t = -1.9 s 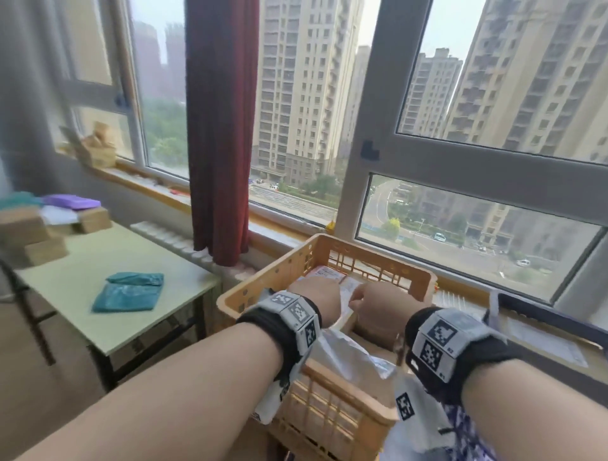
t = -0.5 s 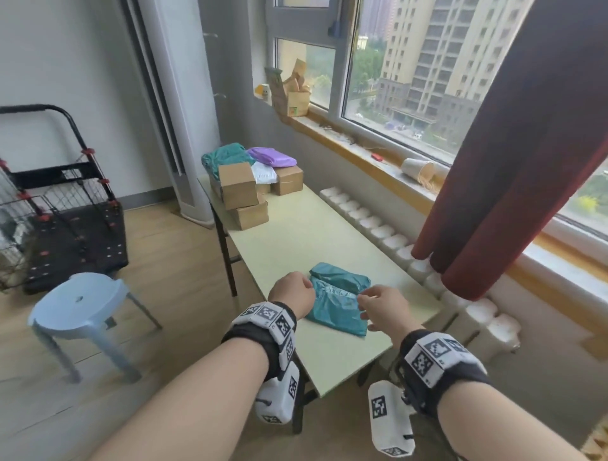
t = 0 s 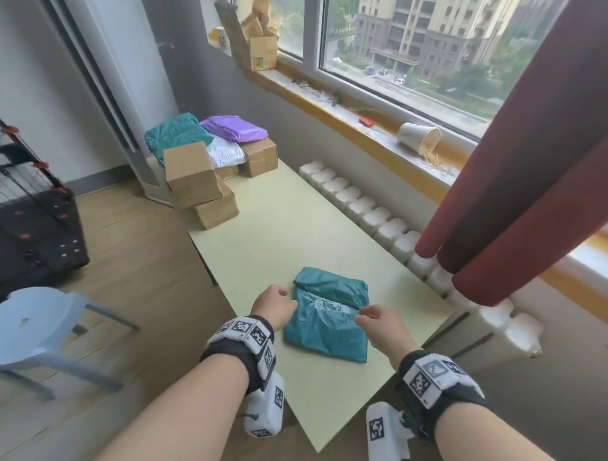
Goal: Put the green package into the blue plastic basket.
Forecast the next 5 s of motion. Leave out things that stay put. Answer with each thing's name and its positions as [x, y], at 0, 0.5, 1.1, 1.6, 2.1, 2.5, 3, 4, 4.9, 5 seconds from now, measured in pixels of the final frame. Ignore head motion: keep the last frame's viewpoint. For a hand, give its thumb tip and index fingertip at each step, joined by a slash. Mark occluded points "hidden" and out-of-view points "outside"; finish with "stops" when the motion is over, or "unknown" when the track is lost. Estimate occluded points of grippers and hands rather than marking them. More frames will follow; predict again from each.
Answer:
small green package: [328, 314] [328, 314] [335, 296] [348, 276] [393, 269] [414, 289] [502, 347] outside hidden hidden
left hand: [293, 301]/[285, 292] [308, 294]/[295, 286] [321, 276]/[325, 270] [362, 258]/[360, 249] [367, 250]/[354, 241] [388, 267]/[388, 256] [463, 310]/[468, 299] outside unknown
right hand: [355, 316]/[356, 311] [348, 320]/[360, 312] [339, 291]/[357, 290] [365, 282]/[356, 271] [409, 296]/[411, 280] [420, 307]/[438, 304] [524, 375]/[543, 373] unknown

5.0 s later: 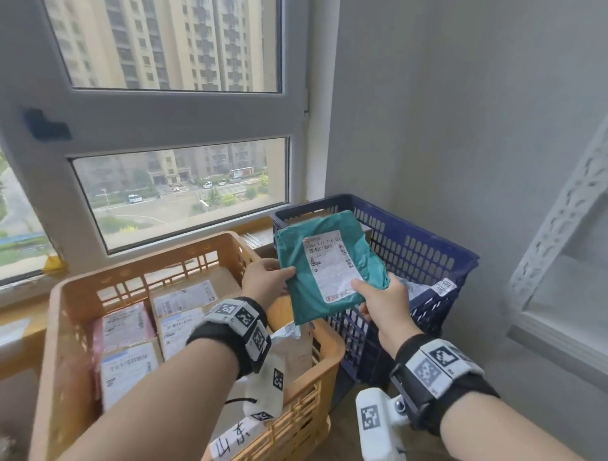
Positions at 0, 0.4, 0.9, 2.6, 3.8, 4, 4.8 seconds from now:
small green package: [330, 266] [362, 234] [374, 232] [393, 263] [403, 298] [407, 296] [405, 310]
left hand: [293, 267]/[289, 264] [325, 230]/[326, 229] [344, 216]/[346, 209] [365, 257]/[355, 261] [369, 281]/[362, 264] stops
right hand: [355, 280]/[362, 274] [396, 243]/[401, 258] [394, 240]/[396, 242] [402, 270]/[417, 275] [393, 278]/[387, 277] [392, 287]/[377, 275] [380, 303]/[369, 290]

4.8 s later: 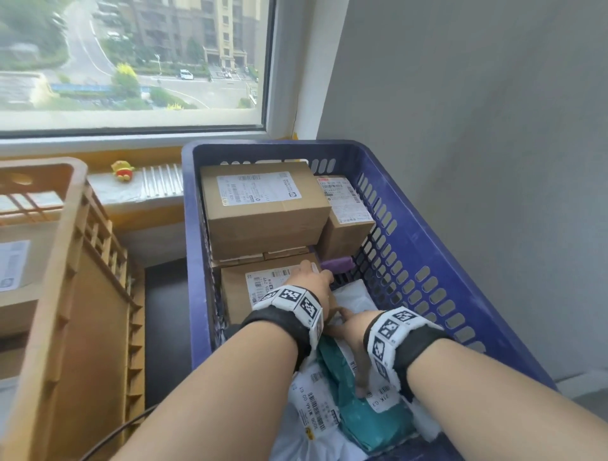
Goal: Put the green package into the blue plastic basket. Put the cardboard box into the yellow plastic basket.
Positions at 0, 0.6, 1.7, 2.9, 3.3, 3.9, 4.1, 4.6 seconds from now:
left hand: [320, 312]/[327, 278] [318, 303]/[308, 289] unknown
right hand: [330, 356]/[329, 317] [319, 330]/[320, 301] unknown

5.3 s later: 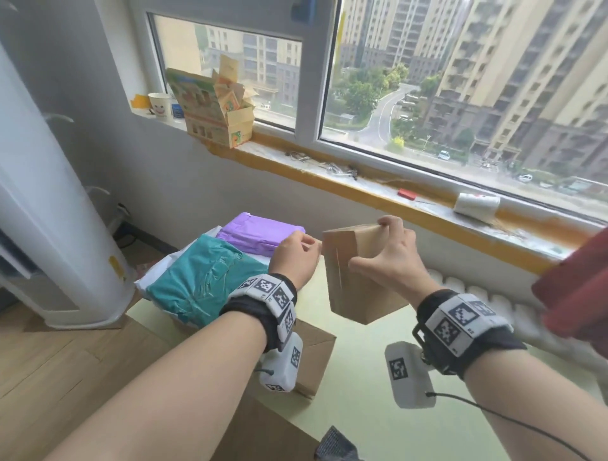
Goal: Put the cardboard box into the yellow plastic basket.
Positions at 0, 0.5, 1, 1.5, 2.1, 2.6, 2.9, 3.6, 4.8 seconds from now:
brown cardboard box with label: [364, 272] [441, 222] [457, 245] [492, 305] [542, 334] outside outside outside outside
left hand: [315, 241]/[314, 243] [406, 206]/[412, 239] [447, 234]/[416, 242] [482, 292]/[445, 246] [529, 317]/[478, 280] outside outside outside outside
right hand: [349, 260]/[376, 221] [445, 256]/[496, 212] [499, 294]/[532, 240] [538, 290]/[520, 272] [589, 323]/[551, 314] outside outside outside unknown

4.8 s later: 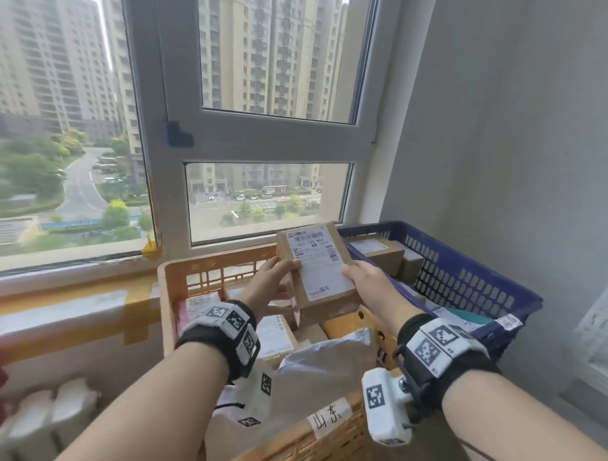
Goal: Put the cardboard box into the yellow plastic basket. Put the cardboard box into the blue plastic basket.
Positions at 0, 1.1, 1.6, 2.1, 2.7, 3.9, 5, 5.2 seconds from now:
brown cardboard box with label: [318, 272] [303, 324] [300, 325] [302, 325] [306, 322] hidden hidden hidden
left hand: [299, 262]/[298, 261] [281, 327]/[266, 300] [285, 330]/[267, 302] [286, 331]/[267, 302] [281, 323]/[277, 303] [56, 403]/[74, 403] unknown
right hand: [340, 265]/[331, 269] [308, 349]/[290, 303] [308, 351]/[286, 305] [308, 351]/[287, 304] [304, 335]/[289, 304] [101, 392]/[124, 392] unknown

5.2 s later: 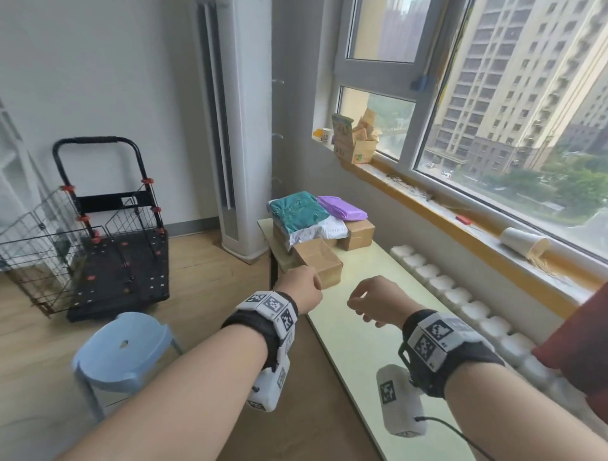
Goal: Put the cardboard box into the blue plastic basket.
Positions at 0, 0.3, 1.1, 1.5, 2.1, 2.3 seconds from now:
left hand: [316, 289]/[323, 289] [318, 256]/[322, 257] [311, 243]/[315, 243] [313, 249]/[318, 251] [308, 255]/[318, 255] [309, 248]/[325, 245]
right hand: [357, 303]/[353, 308] [349, 267]/[346, 270] [316, 265]/[336, 248] [304, 269]/[330, 249] [311, 272]/[329, 255] [321, 253]/[342, 243]

